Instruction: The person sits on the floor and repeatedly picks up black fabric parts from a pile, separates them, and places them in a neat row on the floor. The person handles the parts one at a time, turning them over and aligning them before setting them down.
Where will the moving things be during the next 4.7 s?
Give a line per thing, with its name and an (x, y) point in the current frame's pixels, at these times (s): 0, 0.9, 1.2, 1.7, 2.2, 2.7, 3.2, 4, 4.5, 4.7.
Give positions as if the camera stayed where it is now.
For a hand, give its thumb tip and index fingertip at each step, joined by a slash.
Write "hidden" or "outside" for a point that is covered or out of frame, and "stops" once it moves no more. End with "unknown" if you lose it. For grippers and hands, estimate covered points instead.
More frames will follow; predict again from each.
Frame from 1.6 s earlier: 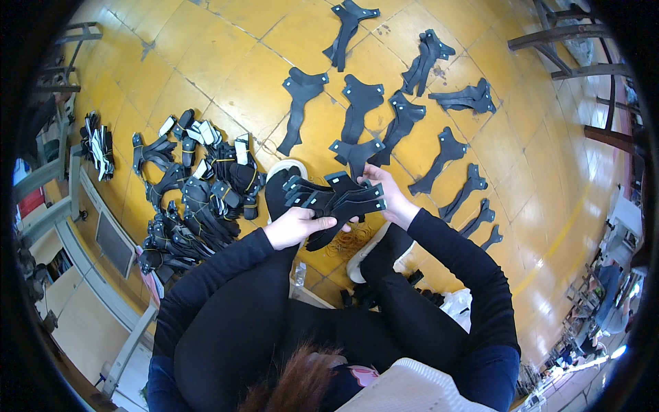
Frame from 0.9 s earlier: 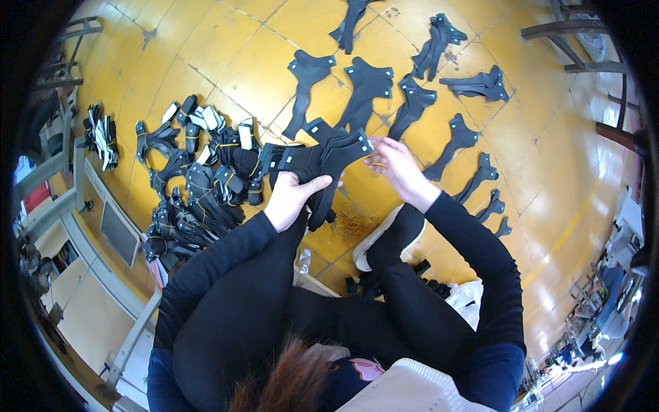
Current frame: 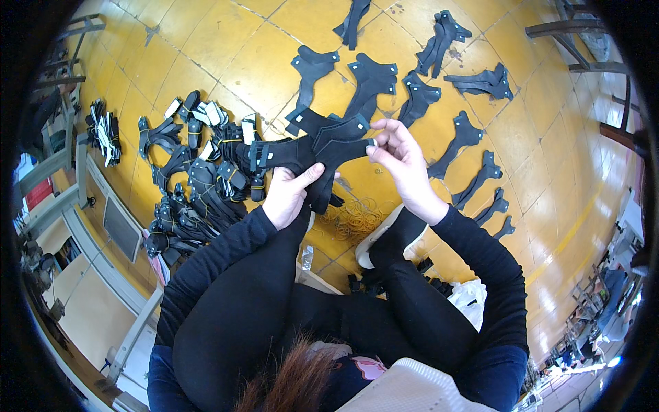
stack of black fabric parts: (314, 149) (315, 152) (317, 151) (319, 153) (328, 161) (328, 169) (352, 183) (349, 180) (344, 161) (345, 159)
black Y-shaped fabric part: hidden hidden hidden hidden hidden hidden (412, 171) (461, 203) (490, 195) (489, 217)
left hand: (320, 165)/(328, 158) (322, 168)/(323, 151) (323, 167)/(322, 149) (325, 170)/(324, 152) (332, 183)/(335, 165) (338, 199)/(341, 181) (365, 220)/(369, 183) (353, 199)/(359, 193) (348, 177)/(355, 183) (343, 171)/(355, 172)
right hand: (370, 150)/(373, 130) (374, 153)/(380, 150) (385, 143)/(382, 145) (387, 125)/(377, 124) (369, 132)/(361, 130) (360, 161)/(365, 154) (408, 195)/(409, 179) (455, 212)/(457, 191) (488, 204)/(489, 193) (496, 221)/(497, 211)

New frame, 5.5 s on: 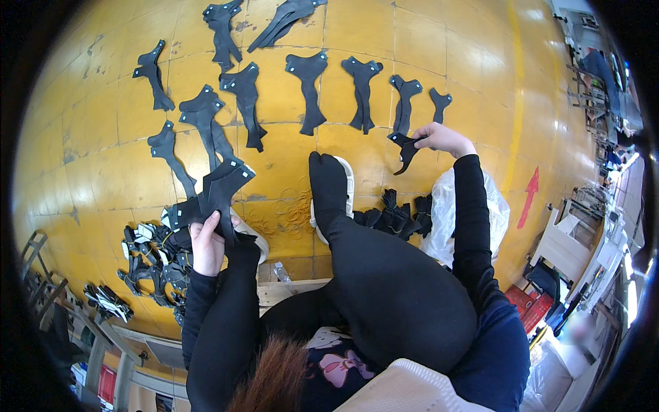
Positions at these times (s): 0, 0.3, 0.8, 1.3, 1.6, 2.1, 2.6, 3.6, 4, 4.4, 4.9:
stack of black fabric parts: (214, 197) (216, 196) (226, 197) (230, 199) (235, 198) (257, 206) (222, 193) (225, 199) (215, 196) stops
black Y-shaped fabric part: (408, 147) (433, 149) (440, 131) (401, 97) (337, 51) (179, 138) (169, 163) stops
left hand: (214, 212)/(224, 203) (214, 213)/(222, 208) (226, 211)/(237, 202) (237, 210)/(247, 200) (244, 211)/(253, 203) (258, 223)/(267, 221) (228, 207)/(236, 196) (250, 218)/(240, 204) (240, 221)/(236, 214) (237, 217)/(230, 221) (232, 215)/(221, 215)
right hand: (418, 147)/(414, 142) (441, 147)/(438, 142) (449, 129)/(448, 126) (417, 93)/(411, 84) (355, 46)/(346, 40) (178, 127)/(176, 123) (190, 132)/(188, 130) (201, 187)/(198, 185) (202, 157)/(205, 161) (245, 168)/(249, 167) (255, 177)/(264, 172)

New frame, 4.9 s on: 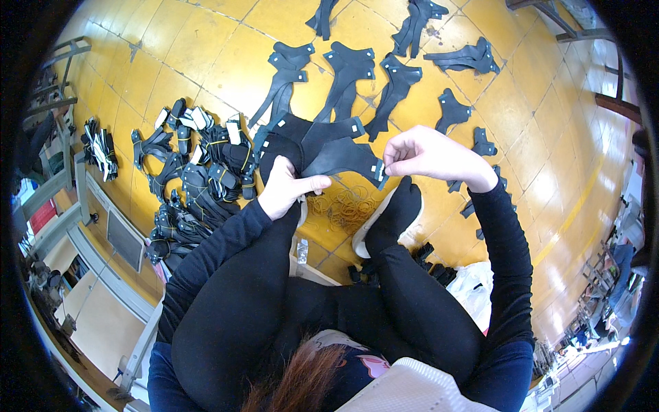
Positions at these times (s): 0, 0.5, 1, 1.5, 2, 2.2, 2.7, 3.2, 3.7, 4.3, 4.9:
stack of black fabric parts: (323, 149) (323, 149) (344, 182) (336, 179) (336, 176) (335, 175) (336, 174) (337, 179) (336, 181) (338, 186) (320, 182)
black Y-shaped fabric part: hidden hidden hidden hidden hidden hidden hidden (390, 145) (419, 100) (531, 158) (487, 202)
left hand: (329, 180)/(309, 169) (330, 176)/(316, 188) (345, 207)/(329, 200) (342, 203)/(333, 196) (336, 202)/(339, 175) (336, 203)/(340, 178) (335, 205)/(336, 178) (336, 210)/(336, 182) (330, 210)/(333, 182) (335, 210)/(337, 187) (319, 209)/(309, 192)
right hand: (390, 172)/(394, 173) (386, 162)/(379, 153) (347, 162)/(342, 148) (345, 174)/(346, 169) (349, 174)/(348, 163) (349, 174)/(349, 166) (351, 163)/(348, 157) (386, 137)/(386, 123) (431, 100)/(435, 81) (538, 164)/(541, 156) (482, 205)/(486, 200)

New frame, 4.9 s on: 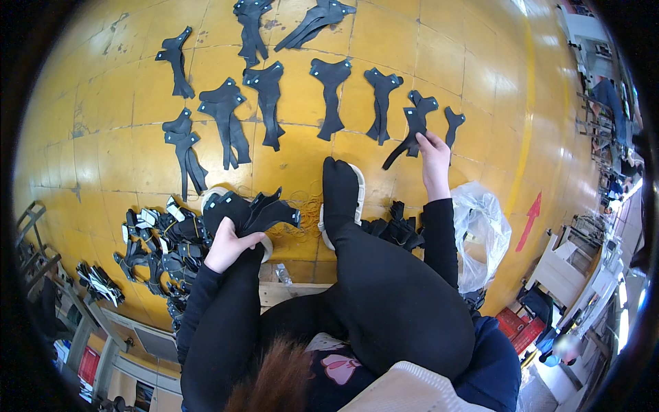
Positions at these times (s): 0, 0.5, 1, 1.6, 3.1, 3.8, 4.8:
stack of black fabric parts: (250, 212) (250, 211) (251, 212) (273, 205) (290, 210) (287, 211) (281, 204)
black Y-shaped fabric part: (414, 132) (402, 136) (421, 113) stops
black Y-shaped fabric part: hidden hidden hidden hidden (289, 164) (333, 110) (329, 73)
left hand: (262, 234)/(248, 225) (260, 234)/(248, 222) (266, 235)/(254, 220) (280, 233)/(273, 200) (280, 234)/(267, 187) (280, 237)/(277, 198) (276, 232)/(263, 182)
right hand: (418, 137)/(421, 129) (401, 144)/(402, 138) (428, 123)/(433, 115) (289, 159)/(283, 154) (295, 163)/(295, 155) (342, 95)/(341, 90) (304, 144)/(297, 150)

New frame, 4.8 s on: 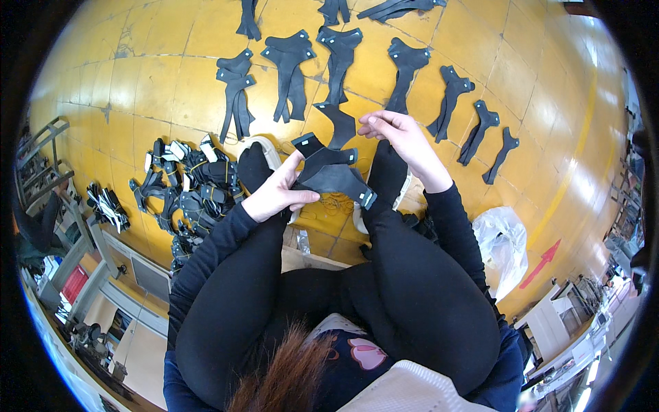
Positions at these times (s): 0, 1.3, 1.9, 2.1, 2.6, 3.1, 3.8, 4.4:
stack of black fabric parts: (329, 172) (284, 136) (302, 146) (308, 152) (320, 162) (319, 161) (313, 161) (319, 164)
black Y-shaped fabric part: hidden (337, 160) (406, 75) stops
black Y-shaped fabric part: (339, 124) (294, 103) (305, 100) (316, 108) (348, 118) (427, 112) (408, 142) (427, 142)
left hand: (318, 199)/(316, 144) (291, 159)/(286, 134) (300, 167)/(292, 156) (306, 174)/(307, 154) (314, 182)/(321, 149) (300, 173)/(309, 151) (298, 174)/(311, 157) (305, 177)/(317, 164)
right hand: (371, 118)/(360, 122) (370, 165)/(365, 157) (425, 72)/(423, 58) (392, 89)/(383, 86) (359, 117)/(356, 105) (435, 116)/(433, 102) (416, 150)/(418, 137) (435, 142)/(434, 136)

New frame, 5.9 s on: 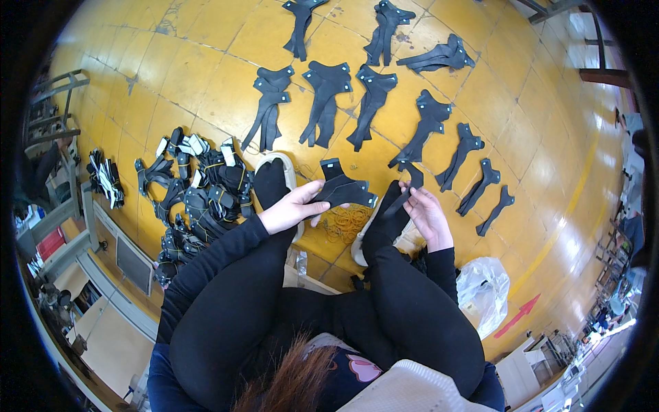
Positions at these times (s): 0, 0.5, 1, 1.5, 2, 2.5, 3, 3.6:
stack of black fabric parts: (342, 188) (335, 188) (335, 189) (337, 188) (339, 189) (336, 187) (331, 187) (326, 186)
black Y-shaped fabric part: (413, 177) (426, 167) (439, 160) (412, 174) (408, 159) (407, 176) (410, 207) (427, 189)
left hand: (328, 204)/(338, 194) (325, 207)/(337, 188) (323, 207)/(333, 189) (325, 207)/(335, 186) (326, 207)/(338, 187) (325, 207)/(336, 188) (319, 206)/(331, 185) (315, 205)/(327, 186)
right hand: (416, 187)/(410, 182) (433, 180)/(427, 173) (437, 179)/(431, 181) (419, 182)/(413, 181) (421, 183)/(414, 182) (417, 199)/(409, 201) (422, 221)/(414, 223) (434, 213)/(423, 215)

